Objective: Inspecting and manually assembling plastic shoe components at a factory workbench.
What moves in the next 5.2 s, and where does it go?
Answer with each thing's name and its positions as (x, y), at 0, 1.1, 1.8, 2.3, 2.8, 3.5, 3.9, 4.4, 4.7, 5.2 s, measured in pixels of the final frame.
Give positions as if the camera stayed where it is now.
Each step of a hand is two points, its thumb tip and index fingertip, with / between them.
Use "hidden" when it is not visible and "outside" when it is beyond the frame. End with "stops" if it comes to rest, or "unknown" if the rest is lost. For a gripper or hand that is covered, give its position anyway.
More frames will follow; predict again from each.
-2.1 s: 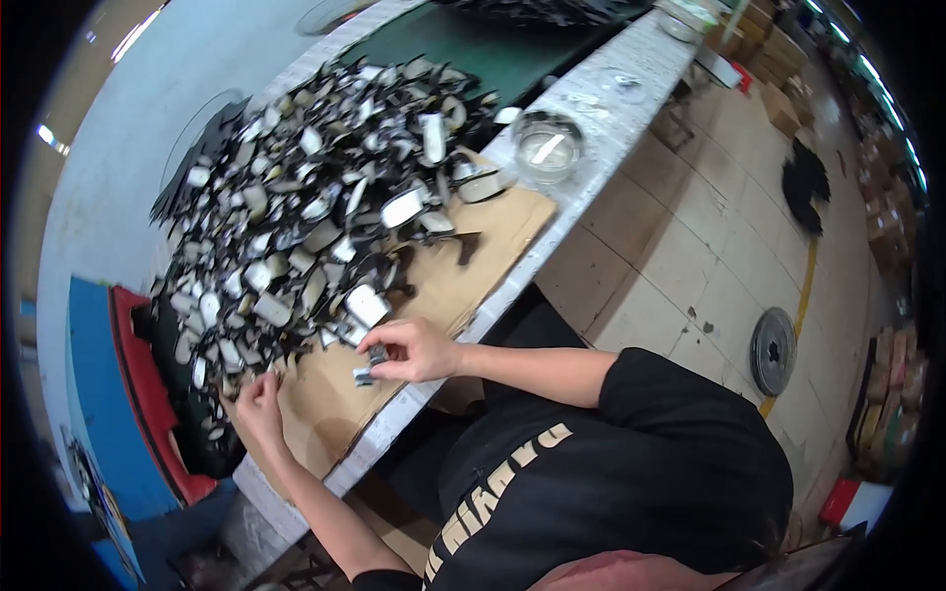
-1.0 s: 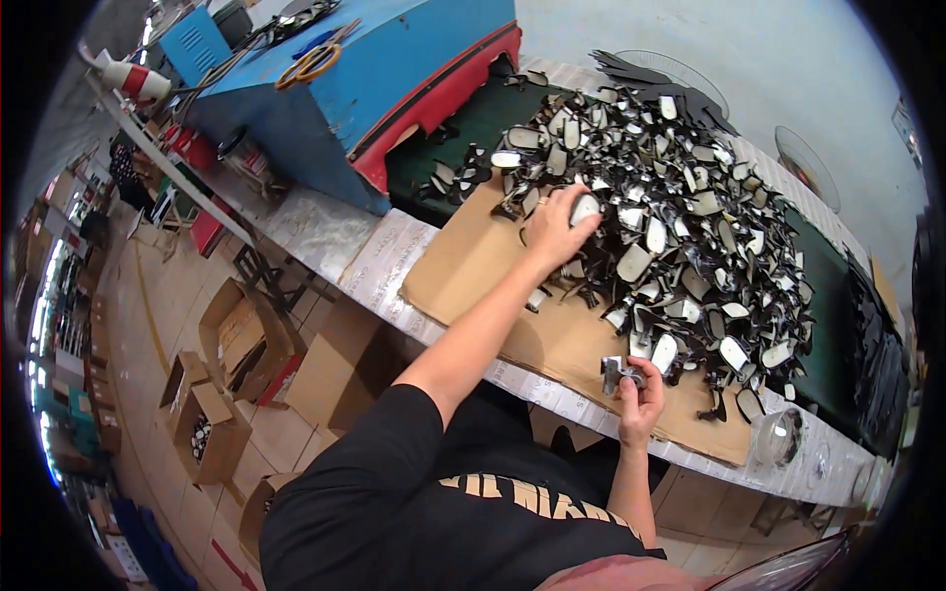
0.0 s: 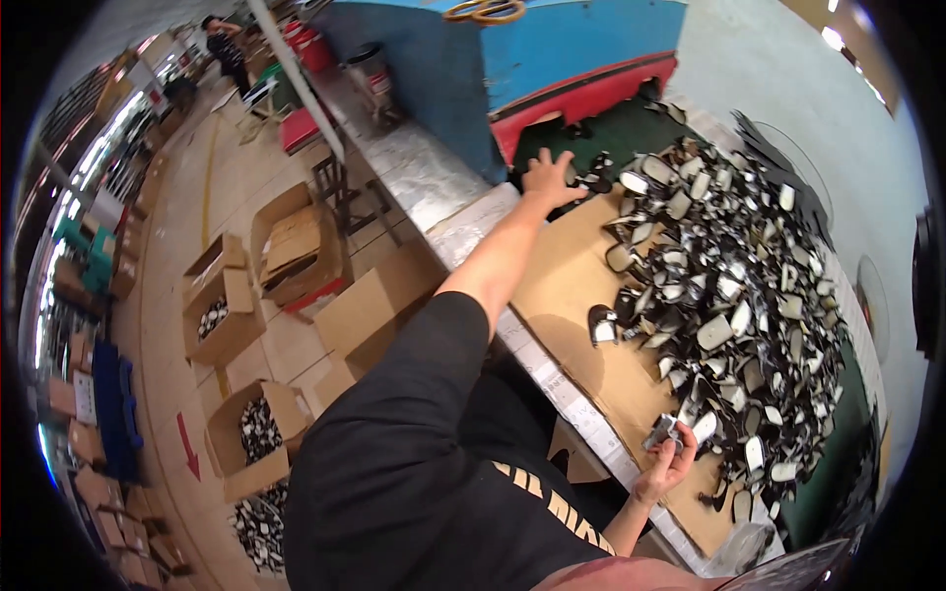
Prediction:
handful of black plastic shoe heels: (581, 177) (616, 232) hidden hidden hidden hidden hidden hidden hidden hidden
black and white plastic shoe heel: (633, 182) (633, 182) (633, 182) (633, 182) (633, 182) (633, 182) (642, 180) (652, 178) (653, 198) (673, 229)
left hand: (581, 196)/(565, 155) (624, 231)/(620, 223) (626, 254)/(629, 228) (572, 154)/(548, 125) (609, 148)/(576, 134) (616, 151)/(603, 141) (714, 196)/(721, 180) (668, 190)/(661, 186) (672, 224)/(660, 213) (688, 245)/(678, 219)
right hand: (669, 439)/(679, 424) (669, 436)/(680, 421) (666, 438)/(677, 423) (672, 445)/(678, 434) (668, 448)/(675, 443) (663, 438)/(672, 431) (662, 436)/(672, 429) (653, 436)/(665, 432) (654, 434)/(666, 426) (661, 433)/(671, 424)

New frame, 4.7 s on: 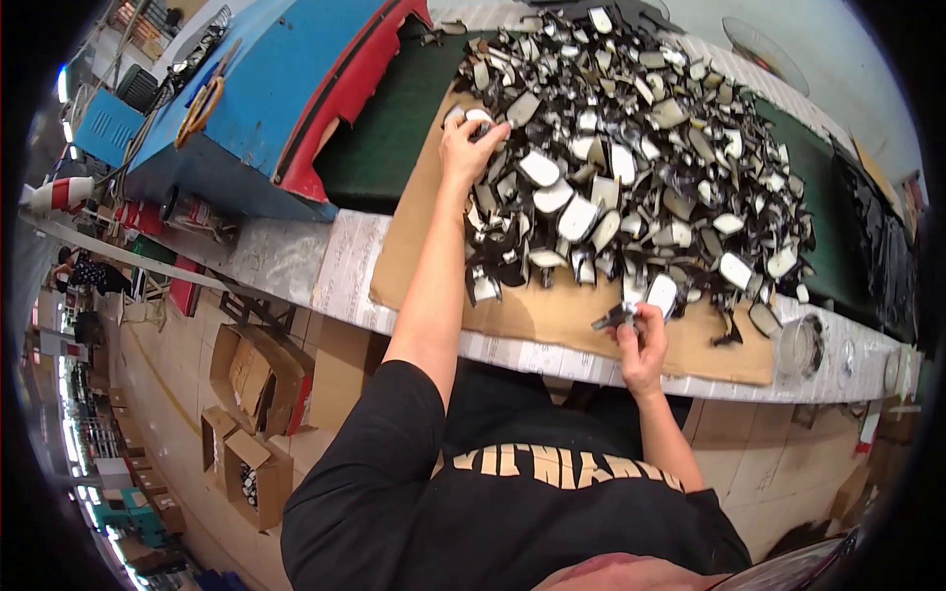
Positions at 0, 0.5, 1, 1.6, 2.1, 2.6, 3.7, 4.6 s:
small grey and white wiping pad: (616, 316) (623, 313) (734, 328) (822, 342) (815, 339) (832, 356) (820, 395) (583, 369)
black and white plastic shoe heel: (477, 120) (512, 134) hidden hidden hidden hidden hidden hidden
black and white plastic shoe heel: (483, 284) (483, 284) (483, 284) (519, 317) (518, 312) (522, 316) (483, 296) (559, 352)
left hand: (507, 129)/(492, 128) (533, 138)/(509, 121) (442, 233)/(443, 228) (504, 320)/(509, 304) (509, 325)/(502, 309) (502, 329)/(505, 312) (484, 320)/(476, 267) (559, 375)/(560, 324)
right hand: (623, 327)/(630, 312) (627, 324)/(633, 308) (737, 338)/(754, 312) (818, 345)/(831, 340) (810, 343)/(821, 338) (824, 351)/(835, 346) (817, 394)/(832, 384) (591, 386)/(608, 361)

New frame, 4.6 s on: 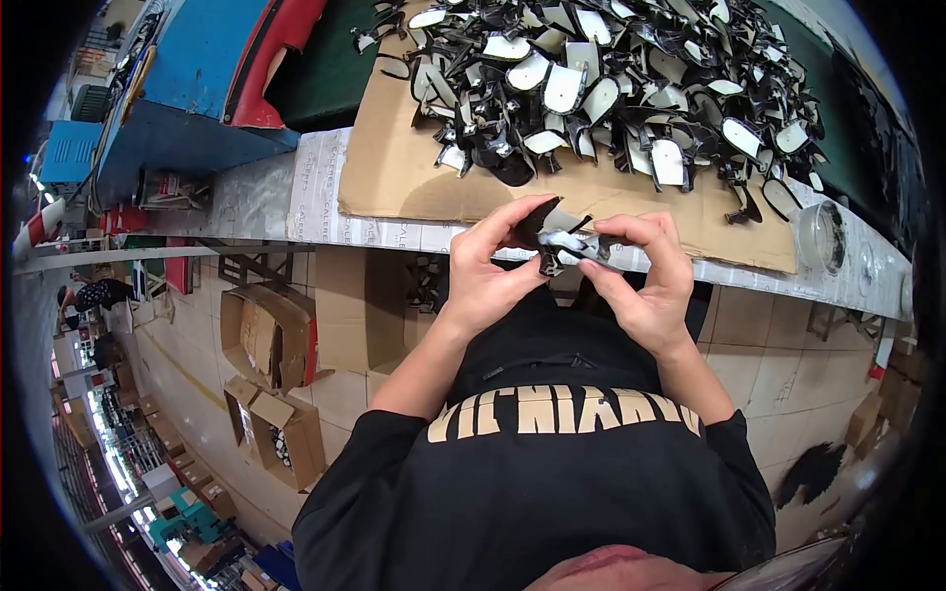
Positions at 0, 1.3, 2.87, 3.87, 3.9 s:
small grey and white wiping pad: (576, 244) (594, 238) (599, 210) (579, 222) (579, 220)
black and white plastic shoe heel: (547, 229) (541, 239) (492, 159) (542, 219) (542, 219)
left hand: (552, 257)/(543, 195) (546, 271)/(540, 205) (461, 169)/(467, 154) (511, 227)/(517, 209) (512, 229)/(517, 211)
right hand: (590, 265)/(605, 230) (601, 252)/(616, 222) (601, 228)/(622, 189) (583, 240)/(600, 206) (583, 236)/(601, 203)

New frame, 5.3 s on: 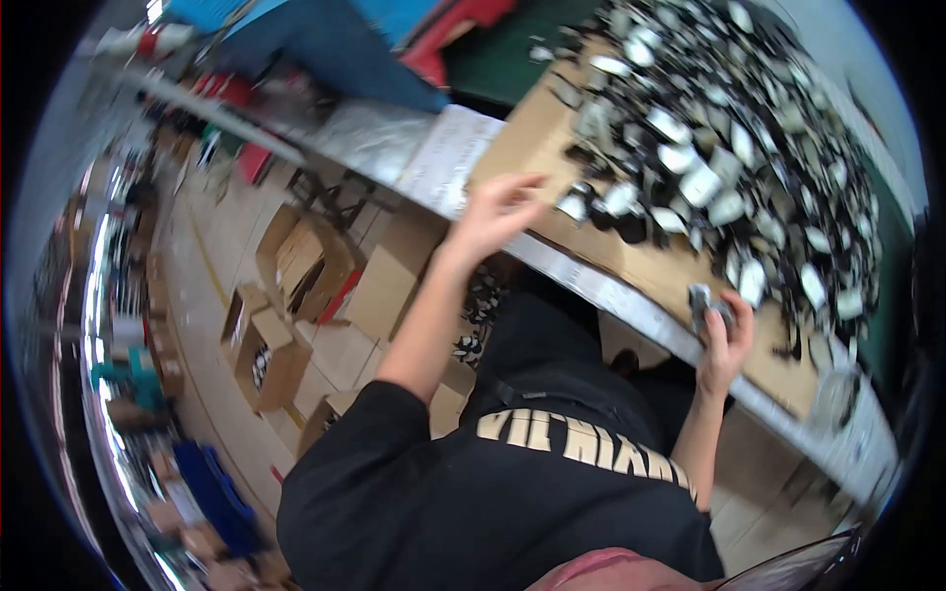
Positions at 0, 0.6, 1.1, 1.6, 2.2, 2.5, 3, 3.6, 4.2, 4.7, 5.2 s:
small grey and white wiping pad: (707, 307) (708, 301) (679, 307) (652, 315) (662, 307) (681, 305) (682, 299) (693, 300) (664, 285) (647, 311) (663, 282)
black and white plastic shoe heel: (575, 202) (537, 198) (625, 279) (627, 292) (624, 305) (623, 297) (620, 285) hidden hidden hidden hidden
black and white plastic shoe heel: (613, 204) (613, 204) (613, 204) (613, 204) (613, 204) (613, 204) (613, 204) (613, 204) (607, 245) (613, 268) (619, 291)
left hand: (538, 209)/(540, 180) (545, 187)/(538, 185) (615, 304)/(619, 248) (619, 318)/(620, 260) (613, 328)/(627, 275) (609, 324)/(620, 268) (602, 311)/(608, 258) (494, 245)/(486, 211) (598, 272)/(600, 224) (609, 298)/(606, 221) (602, 314)/(616, 239)
right hand: (711, 310)/(723, 291) (718, 304)/(726, 285) (675, 322)/(701, 293) (646, 338)/(671, 309) (659, 323)/(684, 299) (675, 320)/(702, 300) (679, 312)/(703, 295) (699, 302)/(709, 285) (662, 303)/(687, 280) (650, 329)/(673, 298) (664, 300)/(689, 277)

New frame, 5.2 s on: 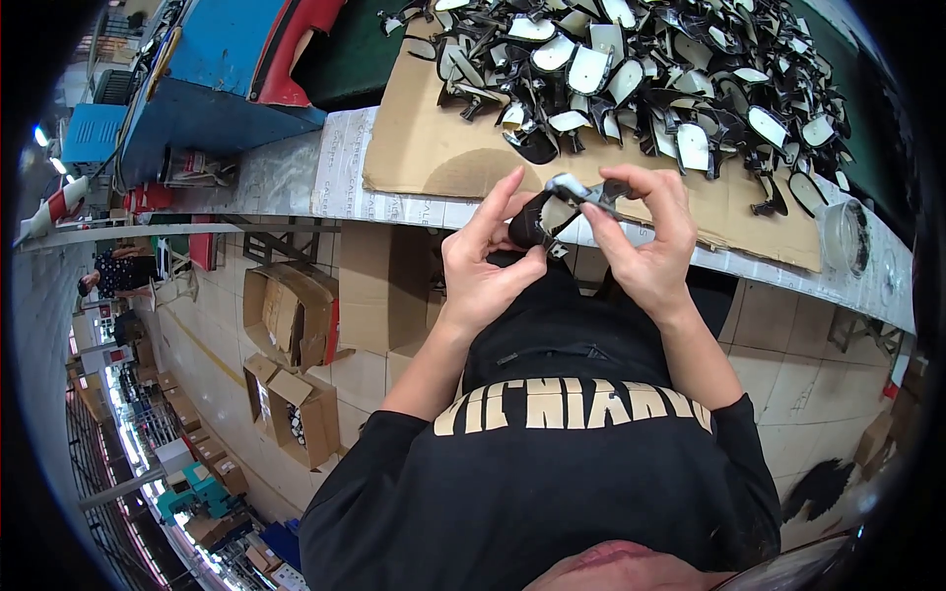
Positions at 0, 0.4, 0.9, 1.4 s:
small grey and white wiping pad: (582, 192) (572, 222) (621, 178) (630, 185)
black and white plastic shoe heel: (544, 220) (535, 211) (503, 204) hidden
left hand: (537, 250)/(513, 169) (535, 245)/(500, 165) (508, 237)/(482, 171) (401, 269)/(387, 231)
right hand: (594, 210)/(609, 175) (583, 236)/(596, 202) (628, 185)/(637, 154) (638, 188)/(634, 159)

